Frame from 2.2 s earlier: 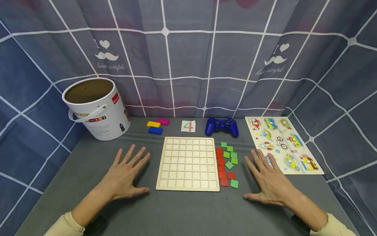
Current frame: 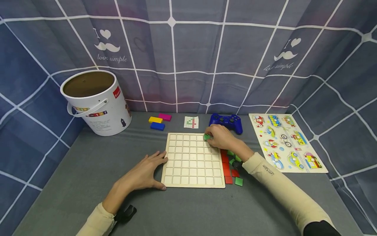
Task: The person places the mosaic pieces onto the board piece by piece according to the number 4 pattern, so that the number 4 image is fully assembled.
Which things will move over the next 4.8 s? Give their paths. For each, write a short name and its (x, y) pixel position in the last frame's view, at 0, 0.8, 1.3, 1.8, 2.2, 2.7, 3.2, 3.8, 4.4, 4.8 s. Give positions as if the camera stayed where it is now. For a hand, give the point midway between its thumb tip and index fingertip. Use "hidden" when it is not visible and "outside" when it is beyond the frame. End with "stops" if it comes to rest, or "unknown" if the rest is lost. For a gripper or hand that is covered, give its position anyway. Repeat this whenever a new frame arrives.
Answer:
green square mosaic tile: (239, 153) (239, 153) (239, 153) (238, 152) (241, 150) (240, 146) (224, 143) (209, 142) (194, 144) (192, 144)
right hand: (206, 138) (199, 139) (227, 143) (240, 151) (241, 152) (239, 149) (222, 146) (206, 145) (194, 146) (191, 142)

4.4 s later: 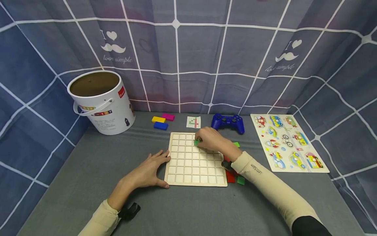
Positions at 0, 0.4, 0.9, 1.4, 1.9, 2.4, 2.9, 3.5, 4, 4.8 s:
lime green square mosaic tile: (236, 144) (236, 144) (236, 144) (236, 145) (233, 142) (209, 145) (195, 147) (188, 149) stops
right hand: (197, 145) (194, 141) (222, 138) (235, 147) (231, 144) (206, 146) (194, 150) (188, 151) (201, 139) (231, 152)

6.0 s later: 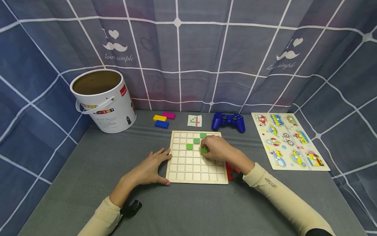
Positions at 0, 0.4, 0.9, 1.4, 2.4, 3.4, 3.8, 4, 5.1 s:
lime green square mosaic tile: (204, 150) (195, 152) (184, 152) stops
green square mosaic tile: (236, 160) (236, 160) (236, 160) (236, 160) hidden (237, 160) (236, 160) (236, 159) (203, 158)
right hand: (203, 153) (194, 155) (183, 155) (179, 156) (223, 154) (235, 161) (235, 162) (235, 161) (201, 161)

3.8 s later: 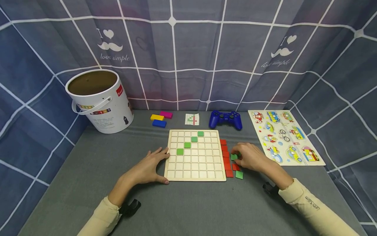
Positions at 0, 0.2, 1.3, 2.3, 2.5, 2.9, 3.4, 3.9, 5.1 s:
green square mosaic tile: (234, 157) (234, 157) (200, 156) (179, 159) stops
lime green square mosaic tile: (240, 153) (240, 153) (240, 153) (240, 153) (240, 153) (240, 153) (240, 153) (241, 153) (207, 155)
right hand: (233, 159) (232, 159) (198, 159) (179, 162) (178, 162) (189, 160) (220, 155) (240, 152) (205, 157)

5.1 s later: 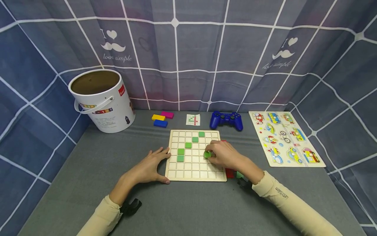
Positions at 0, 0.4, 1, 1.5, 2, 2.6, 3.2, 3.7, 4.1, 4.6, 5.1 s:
lime green square mosaic tile: (208, 155) (193, 158) (187, 159) stops
green square mosaic tile: (239, 175) hidden hidden hidden (240, 173) (240, 176) (228, 167) (208, 159) (198, 157) (195, 159) (195, 159)
right hand: (206, 157) (194, 160) (189, 162) (205, 163) (233, 172) (239, 180) (227, 171) (206, 162) (197, 159) (195, 162) (199, 158)

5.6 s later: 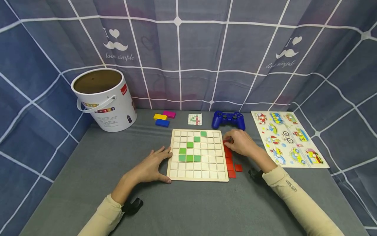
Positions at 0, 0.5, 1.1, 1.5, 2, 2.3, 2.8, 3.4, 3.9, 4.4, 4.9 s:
red square mosaic tile: (226, 141) (226, 140) (218, 136) (206, 139) stops
red square mosaic tile: (227, 149) (227, 149) (227, 149) (227, 149) (227, 149) (227, 149) (227, 149) (227, 149) (227, 146) (226, 142) (219, 141)
right hand: (224, 143) (226, 142) (217, 138) (205, 140) (203, 141) (208, 140) (227, 144) (226, 147) (225, 147) (225, 144) (218, 143)

